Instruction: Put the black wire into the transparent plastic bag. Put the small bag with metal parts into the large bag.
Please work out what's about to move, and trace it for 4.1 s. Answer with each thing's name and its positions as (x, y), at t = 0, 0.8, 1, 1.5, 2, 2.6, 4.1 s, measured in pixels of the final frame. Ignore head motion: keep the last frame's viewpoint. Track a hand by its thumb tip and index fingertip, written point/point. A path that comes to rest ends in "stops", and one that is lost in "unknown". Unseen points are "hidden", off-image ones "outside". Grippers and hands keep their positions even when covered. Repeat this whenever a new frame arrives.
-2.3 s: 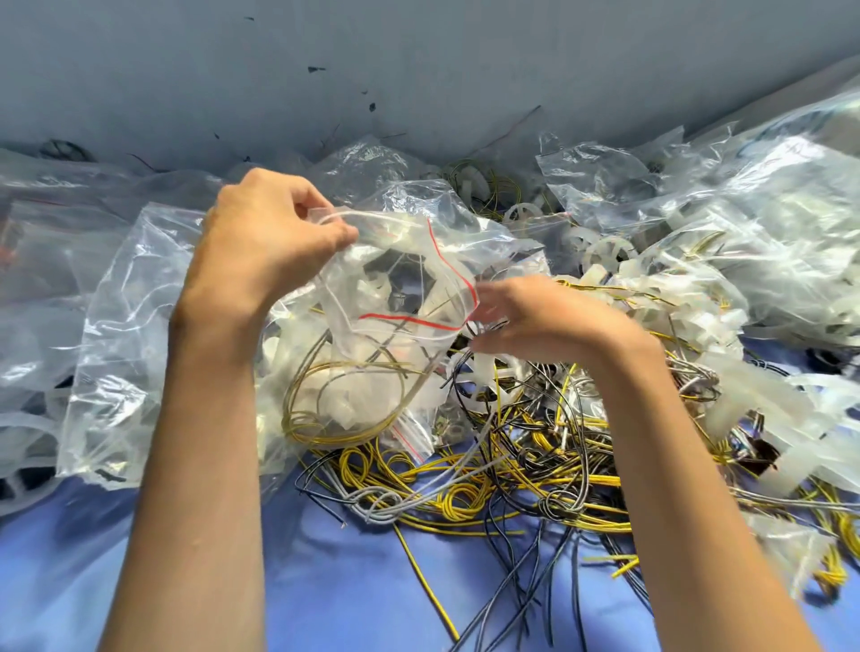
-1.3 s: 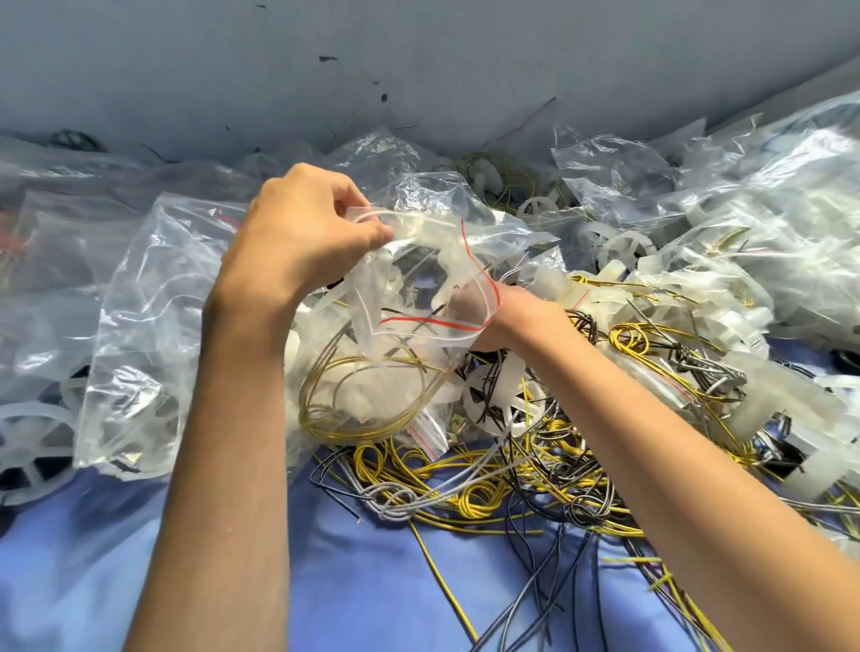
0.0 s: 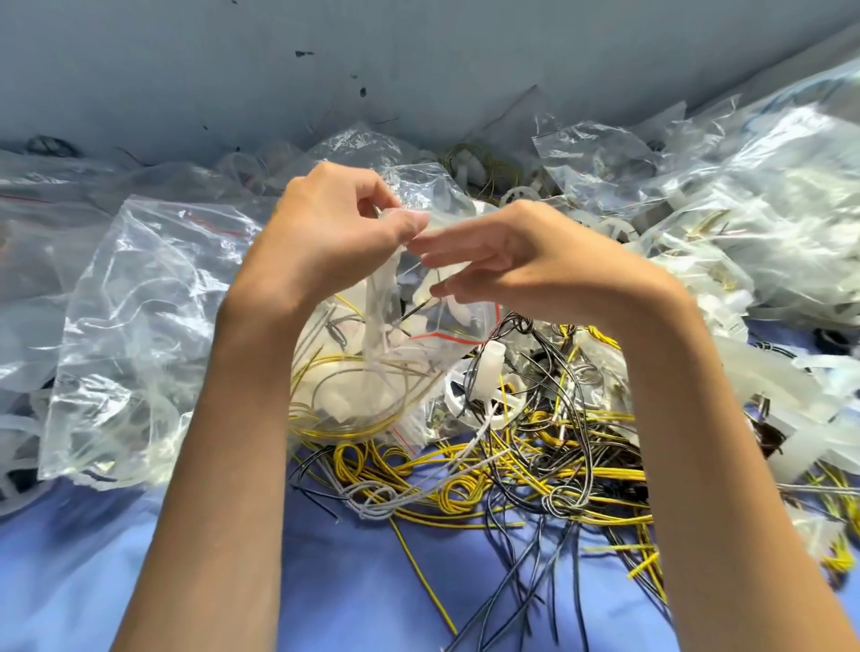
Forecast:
large clear zip bag with wires and white wheels: (392, 329) (366, 307) (353, 299) (340, 291) (337, 291) (334, 294) (391, 350)
small clear zip bag of metal parts: (407, 423) (407, 423) (407, 423) (407, 423) (407, 423) (384, 422) (526, 217)
left hand: (432, 207)/(404, 228) (313, 206)/(341, 189) (276, 202)/(318, 168) (256, 193)/(306, 162) (259, 191)/(304, 166) (262, 194)/(303, 174) (524, 239)/(502, 244)
right hand: (454, 288)/(402, 250) (440, 340)/(430, 328) (419, 370)/(409, 342) (394, 424)/(367, 383) (416, 330)/(399, 296) (410, 392)/(385, 394) (572, 130)/(550, 143)

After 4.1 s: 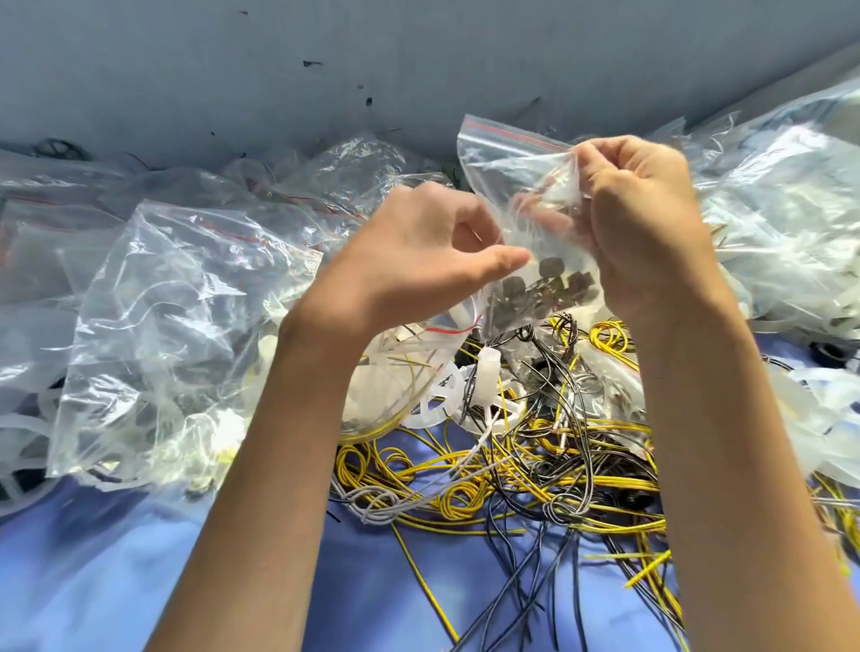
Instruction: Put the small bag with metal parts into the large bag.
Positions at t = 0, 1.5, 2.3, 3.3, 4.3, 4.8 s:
large clear zip bag with wires and white wheels: (396, 356) (396, 348) (397, 347) (402, 340) (388, 343) (394, 338)
small clear zip bag of metal parts: (531, 229) (487, 151) (504, 138) (499, 126) (525, 142) (566, 144)
left hand: (529, 251)/(507, 254) (504, 210)/(482, 212) (490, 233)/(479, 221) (475, 192)/(481, 202) (422, 260)/(441, 248) (413, 218)/(405, 219)
right hand: (576, 146)/(555, 158) (490, 184)/(490, 215) (471, 213)/(479, 225) (492, 168)/(494, 194) (485, 185)/(523, 179) (484, 181)/(478, 214)

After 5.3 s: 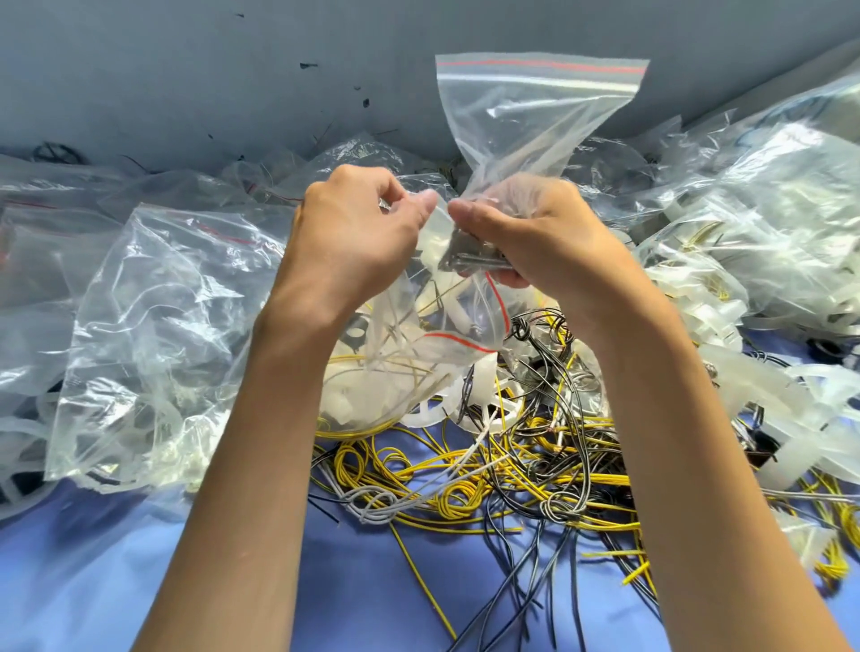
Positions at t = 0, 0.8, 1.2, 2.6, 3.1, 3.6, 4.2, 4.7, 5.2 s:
large clear zip bag with wires and white wheels: (399, 329) (392, 329) (398, 321) (434, 329) (436, 329) (433, 329) (406, 314) (408, 332) (428, 340)
small clear zip bag of metal parts: (517, 155) (486, 220) (455, 228) hidden hidden (406, 366) (389, 372) (395, 379) (419, 387)
left hand: (438, 182)/(408, 223) (431, 177)/(435, 175) (421, 156)/(421, 162) (495, 175)/(481, 183) (501, 186)/(490, 193) (507, 185)/(493, 192) (416, 142)/(405, 155) (404, 297)/(390, 299) (411, 244)/(377, 298)
right hand: (443, 201)/(458, 246) (424, 292)/(470, 323) (411, 284)/(417, 269) unknown

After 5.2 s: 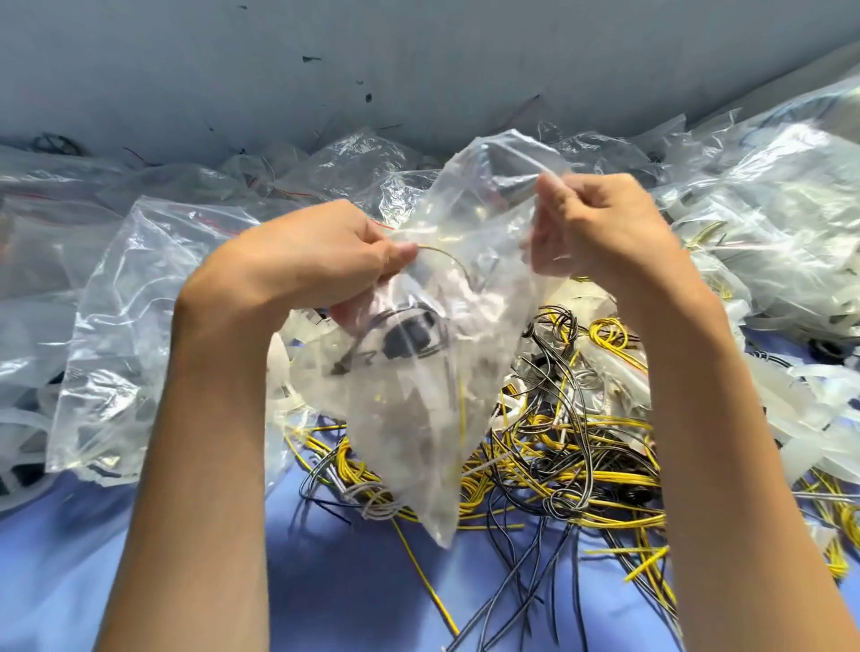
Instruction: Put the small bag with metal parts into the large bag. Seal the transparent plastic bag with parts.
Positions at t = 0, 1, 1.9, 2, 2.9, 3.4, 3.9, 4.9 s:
large clear zip bag with wires and white wheels: (433, 336) (453, 341) (456, 370) (453, 374) (453, 380) (417, 383) (418, 379) (400, 331)
small clear zip bag of metal parts: (423, 383) (452, 389) (455, 404) (453, 407) (453, 411) hidden hidden (404, 365)
left hand: (417, 240)/(382, 294) (443, 274)/(408, 307) (445, 314)/(425, 290) (455, 328)/(429, 305) (420, 258)/(403, 276) (372, 318)/(357, 298) (379, 273)/(409, 238) (346, 154)/(355, 156)
right hand: (537, 174)/(534, 225) (512, 147)/(531, 218) (545, 228)/(513, 239) (506, 232)/(496, 247) (504, 300)/(499, 306) (469, 317)/(481, 340) (460, 409)/(460, 380) (451, 355)/(453, 332)

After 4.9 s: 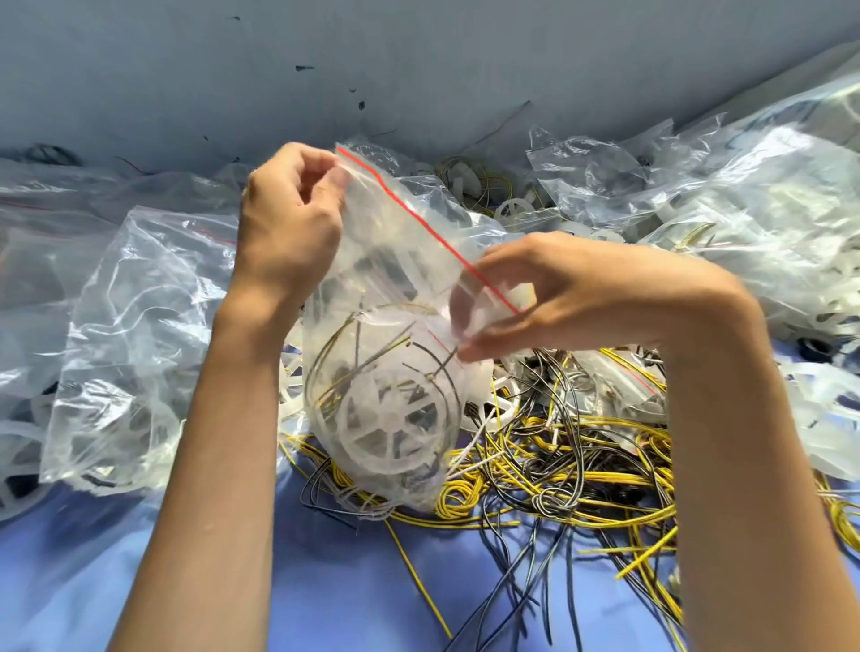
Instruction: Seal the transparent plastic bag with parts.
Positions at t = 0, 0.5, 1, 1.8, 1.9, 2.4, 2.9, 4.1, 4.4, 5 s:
large clear zip bag with wires and white wheels: (392, 336) (407, 333) (460, 373) (467, 376) (470, 371) (453, 377) (457, 378) stops
small clear zip bag of metal parts: (396, 370) (416, 360) (466, 424) (467, 410) (465, 415) (449, 411) stops
left hand: (337, 162)/(346, 165) (348, 164)/(348, 183) (261, 130)/(265, 148) (377, 200)/(356, 226) (380, 185)/(366, 218) (375, 195)/(355, 227) (355, 242)/(360, 240) (401, 237)/(395, 242) (397, 237)/(394, 237) (417, 237)/(411, 233)
right hand: (441, 359)/(444, 336) (476, 231)/(485, 239) (537, 186)/(538, 178) (534, 222)/(524, 256) (542, 218)/(548, 264) (539, 231)/(540, 262) (556, 226)/(551, 246) (536, 228)/(528, 239) (527, 231)/(522, 239) (516, 234)/(513, 240)

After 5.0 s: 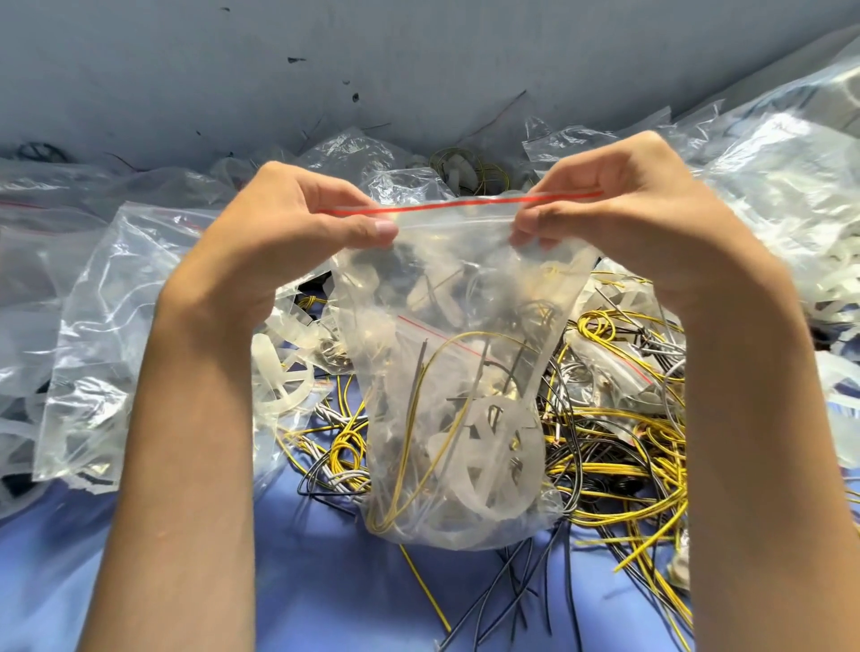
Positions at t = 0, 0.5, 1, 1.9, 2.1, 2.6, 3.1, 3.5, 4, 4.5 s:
left hand: (410, 228)/(404, 224) (427, 237)/(425, 224) (438, 242)/(432, 233) (444, 249)/(445, 241) (447, 254)/(453, 249) (464, 246)/(475, 242) (447, 244)/(458, 235) (439, 240)/(457, 224) (401, 241)/(419, 225) (371, 249)/(374, 236)
right hand: (511, 224)/(507, 230) (491, 229)/(489, 237) (491, 240)/(482, 235) (472, 239)/(462, 239) (480, 251)/(468, 252) (476, 241)/(460, 249) (478, 234)/(472, 233) (478, 222)/(475, 219) (505, 210)/(498, 206) (514, 209)/(523, 210)

